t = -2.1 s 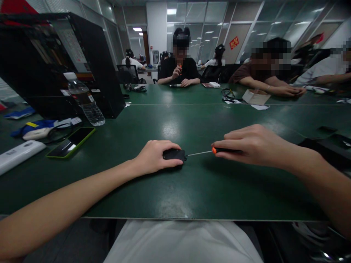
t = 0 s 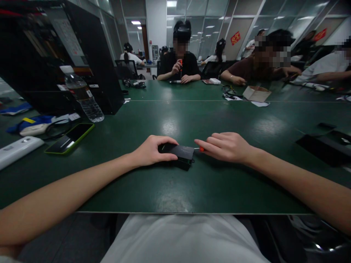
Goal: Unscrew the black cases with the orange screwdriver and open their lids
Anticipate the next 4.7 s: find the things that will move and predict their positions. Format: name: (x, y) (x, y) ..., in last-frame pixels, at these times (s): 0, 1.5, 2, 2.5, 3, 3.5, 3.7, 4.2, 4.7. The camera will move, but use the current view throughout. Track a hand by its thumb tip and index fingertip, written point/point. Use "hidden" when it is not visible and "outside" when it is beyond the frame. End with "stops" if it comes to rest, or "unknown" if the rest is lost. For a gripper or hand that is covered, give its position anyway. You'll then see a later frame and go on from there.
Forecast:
orange and black screwdriver: (202, 149) (201, 147) (199, 144) (195, 143) stops
left hand: (179, 159)/(179, 147) (182, 162)/(181, 149) (182, 162)/(180, 149) (181, 162)/(181, 149) (170, 159)/(174, 146) (166, 159)/(171, 146) stops
right hand: (204, 149)/(196, 144) (202, 150)/(198, 144) (202, 150)/(199, 144) (196, 164)/(191, 152) stops

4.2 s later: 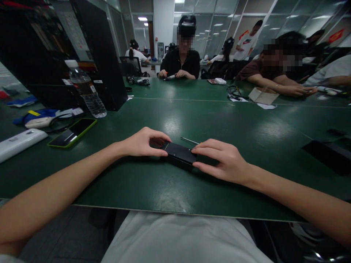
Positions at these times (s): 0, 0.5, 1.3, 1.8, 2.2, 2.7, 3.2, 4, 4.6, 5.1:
black case with green circuit board: (180, 159) (179, 158) (180, 158) (179, 158) (178, 159) (177, 159) (179, 159) (177, 158) (192, 146) (304, 116)
flat black case lid: (180, 153) (180, 152) (180, 152) (180, 152) (179, 153) (178, 153) (180, 154) (182, 145) (165, 128) (177, 138)
left hand: (166, 157)/(173, 144) (164, 157)/(172, 144) (165, 156)/(173, 144) (163, 157)/(172, 145) (163, 158)/(172, 146) (162, 158)/(171, 146) (165, 158)/(172, 147) (173, 139)/(169, 148) (156, 123)/(159, 123) (168, 132)/(169, 133)
right hand: (196, 164)/(191, 154) (196, 163)/(191, 154) (196, 164)/(192, 154) (197, 165)/(192, 155) (196, 165)/(191, 155) (195, 166)/(190, 156) (197, 167)/(193, 157) (199, 150)/(196, 155) (199, 152)/(191, 131) (297, 117)/(310, 116)

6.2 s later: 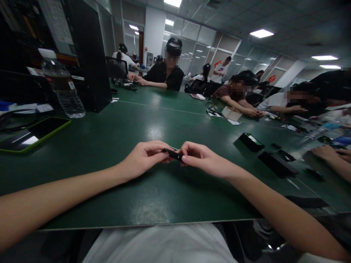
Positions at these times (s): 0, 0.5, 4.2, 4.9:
flat black case lid: (173, 154) (254, 133) (253, 141) (253, 141)
black case: (278, 165) (278, 165) (228, 166) (178, 166)
left hand: (170, 157)/(174, 151) (167, 162)/(173, 158) (167, 163)/(172, 163) (170, 173)/(174, 157)
right hand: (181, 159)/(187, 159) (253, 133)/(255, 133) (237, 171)/(249, 173) (196, 160)/(191, 150)

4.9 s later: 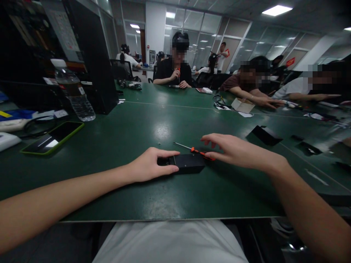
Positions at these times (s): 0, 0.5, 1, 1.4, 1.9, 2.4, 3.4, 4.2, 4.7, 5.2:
orange and black screwdriver: (196, 151) (221, 126) (224, 131) (211, 131) (198, 133) (196, 134) (193, 136) (197, 137) (195, 139) (194, 137)
black case: (186, 163) (187, 164) (179, 159) (176, 158) stops
left hand: (179, 170)/(182, 154) (189, 167)/(190, 149) (176, 156)/(185, 154) (187, 170)/(187, 144) (186, 169)/(176, 136) (188, 167)/(176, 138) (185, 169)/(183, 142) (185, 162)/(182, 140) (185, 165)/(181, 140) (185, 167)/(182, 139)
right hand: (204, 156)/(199, 147) (227, 119)/(224, 118) (224, 120)/(228, 112) (221, 118)/(211, 109) (200, 123)/(196, 115) (202, 129)/(195, 130) (193, 136)/(181, 133) (192, 129)/(186, 132) (198, 142)/(182, 141) (191, 137)/(183, 131)

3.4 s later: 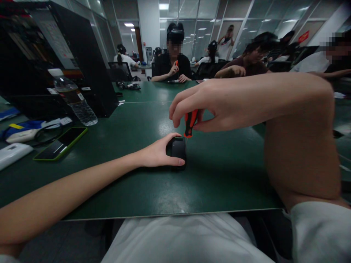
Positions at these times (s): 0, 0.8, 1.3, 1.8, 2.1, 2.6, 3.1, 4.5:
orange and black screwdriver: (189, 130) (193, 131) (190, 133) (189, 131) (187, 123) (181, 123) stops
right hand: (189, 130)/(177, 129) (186, 123)/(182, 127) (193, 136)/(177, 137) (186, 131)/(178, 126) (186, 116)/(183, 122) (178, 117)/(177, 120) (183, 118)/(176, 124) (174, 113)/(163, 113)

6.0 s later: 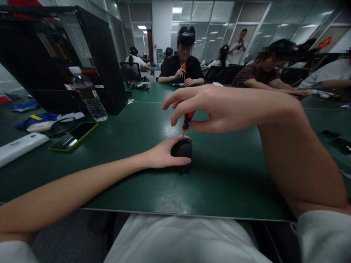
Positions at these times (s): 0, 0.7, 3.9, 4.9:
orange and black screwdriver: (186, 125) (189, 126) (216, 136) (197, 148)
black case: (183, 153) (183, 153) (179, 146) (179, 153)
left hand: (192, 162)/(190, 139) (192, 165)/(192, 137) (180, 137)/(178, 140) (177, 157)/(178, 145)
right hand: (187, 123)/(174, 128) (180, 119)/(179, 124) (216, 142)/(218, 141) (199, 152)/(194, 147)

